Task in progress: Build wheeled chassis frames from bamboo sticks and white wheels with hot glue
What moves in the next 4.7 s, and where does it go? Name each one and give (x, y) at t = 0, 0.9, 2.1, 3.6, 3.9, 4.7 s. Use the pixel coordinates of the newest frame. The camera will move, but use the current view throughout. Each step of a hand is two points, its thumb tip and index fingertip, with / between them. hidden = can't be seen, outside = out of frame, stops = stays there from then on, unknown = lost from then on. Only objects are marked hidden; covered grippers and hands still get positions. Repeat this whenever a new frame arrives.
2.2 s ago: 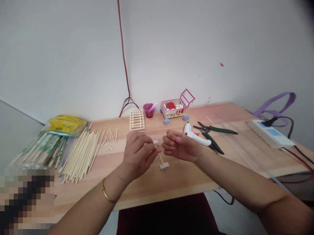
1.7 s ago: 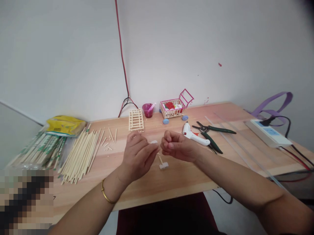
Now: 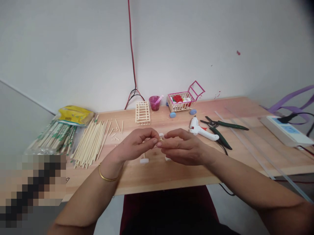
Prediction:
left hand: (159, 140)/(158, 145) (161, 139)/(158, 144) (161, 154)/(149, 155) (157, 137)/(160, 140) (152, 137)/(153, 140) (156, 135)/(164, 133)
right hand: (169, 155)/(164, 154) (170, 158)/(165, 156) (172, 155)/(167, 149) (185, 151)/(173, 149) (195, 140)/(167, 138) (194, 121)/(186, 135)

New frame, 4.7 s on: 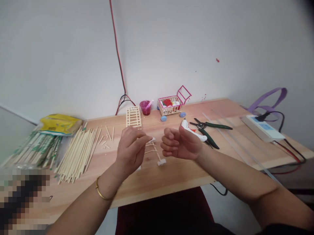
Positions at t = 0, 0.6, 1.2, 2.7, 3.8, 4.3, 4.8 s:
left hand: (146, 142)/(153, 139) (138, 129)/(137, 133) (138, 141)/(139, 143) (152, 151)/(150, 152) (149, 146)/(148, 148) (149, 146)/(148, 148) (136, 149)/(137, 143)
right hand: (181, 126)/(175, 140) (168, 133)/(172, 137) (160, 149)/(161, 150) (157, 151)/(156, 152) (154, 145)/(152, 146) (153, 145)/(152, 146) (158, 148)/(159, 149)

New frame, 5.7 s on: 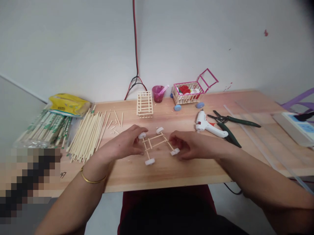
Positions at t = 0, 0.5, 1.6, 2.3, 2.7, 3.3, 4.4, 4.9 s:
bamboo chassis frame with white wheels: (156, 142) (157, 141) (157, 142) (156, 142) (155, 142) (154, 143) (162, 136) (164, 132)
left hand: (143, 151)/(148, 132) (145, 148)/(147, 130) (153, 137)/(156, 136) (155, 138)/(157, 137) (157, 142)/(157, 134) (157, 145)/(156, 128) (157, 144)/(157, 119) (156, 155)/(150, 144)
right hand: (180, 158)/(172, 145) (181, 147)/(177, 141) (178, 150)/(177, 146) (175, 152)/(175, 148) (174, 155)/(177, 147) (169, 164)/(174, 156) (176, 138)/(169, 135) (174, 141)/(172, 137)

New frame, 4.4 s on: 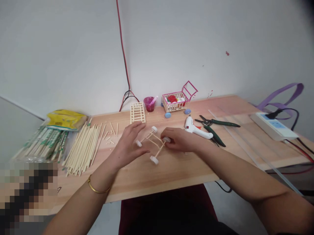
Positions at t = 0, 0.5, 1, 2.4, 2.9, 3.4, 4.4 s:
bamboo chassis frame with white wheels: (154, 142) (156, 138) (158, 137) (164, 153) (164, 153) (165, 154) (165, 156)
left hand: (149, 149)/(147, 126) (149, 160)/(144, 150) (150, 154)/(150, 147) (156, 164)/(149, 129) (163, 170)/(155, 133) (162, 171)/(154, 133) (159, 172)/(158, 133)
right hand: (167, 143)/(161, 141) (166, 146)/(164, 142) (166, 143)/(166, 144) (160, 145)/(158, 145) (160, 151)/(156, 149) (157, 152)/(155, 151) (157, 154)/(153, 154)

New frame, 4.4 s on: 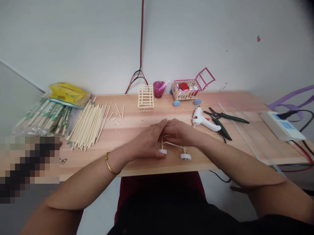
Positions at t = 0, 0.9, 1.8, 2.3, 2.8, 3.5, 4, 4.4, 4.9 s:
left hand: (164, 156)/(167, 118) (160, 157)/(172, 123) unknown
right hand: (164, 139)/(159, 139) (162, 142)/(157, 142) (163, 148)/(163, 146) (160, 145)/(163, 146) (162, 146)/(163, 148) (162, 147)/(161, 148) (163, 147)/(162, 144) (180, 126)/(178, 127) (185, 141)/(182, 140)

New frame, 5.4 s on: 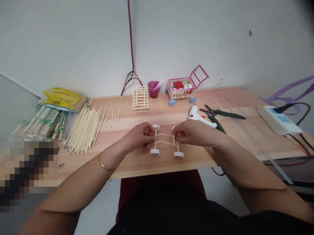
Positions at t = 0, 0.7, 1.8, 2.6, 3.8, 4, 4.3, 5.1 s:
bamboo chassis frame with white wheels: (166, 139) (165, 131) (165, 133) (164, 132) (167, 135) (166, 136) (165, 132) (163, 132)
left hand: (158, 140)/(153, 132) (159, 132)/(150, 127) (158, 134)/(157, 128) (159, 135)/(160, 128) (160, 135)/(161, 129) (160, 135)/(161, 130) (158, 134)/(159, 130) (160, 140)/(161, 133)
right hand: (179, 138)/(179, 140) (163, 125)/(160, 125) (155, 134)/(156, 133) (161, 122)/(156, 123) (165, 129)/(161, 130) (161, 138)/(158, 139) (159, 136)/(158, 136) (156, 134)/(159, 136)

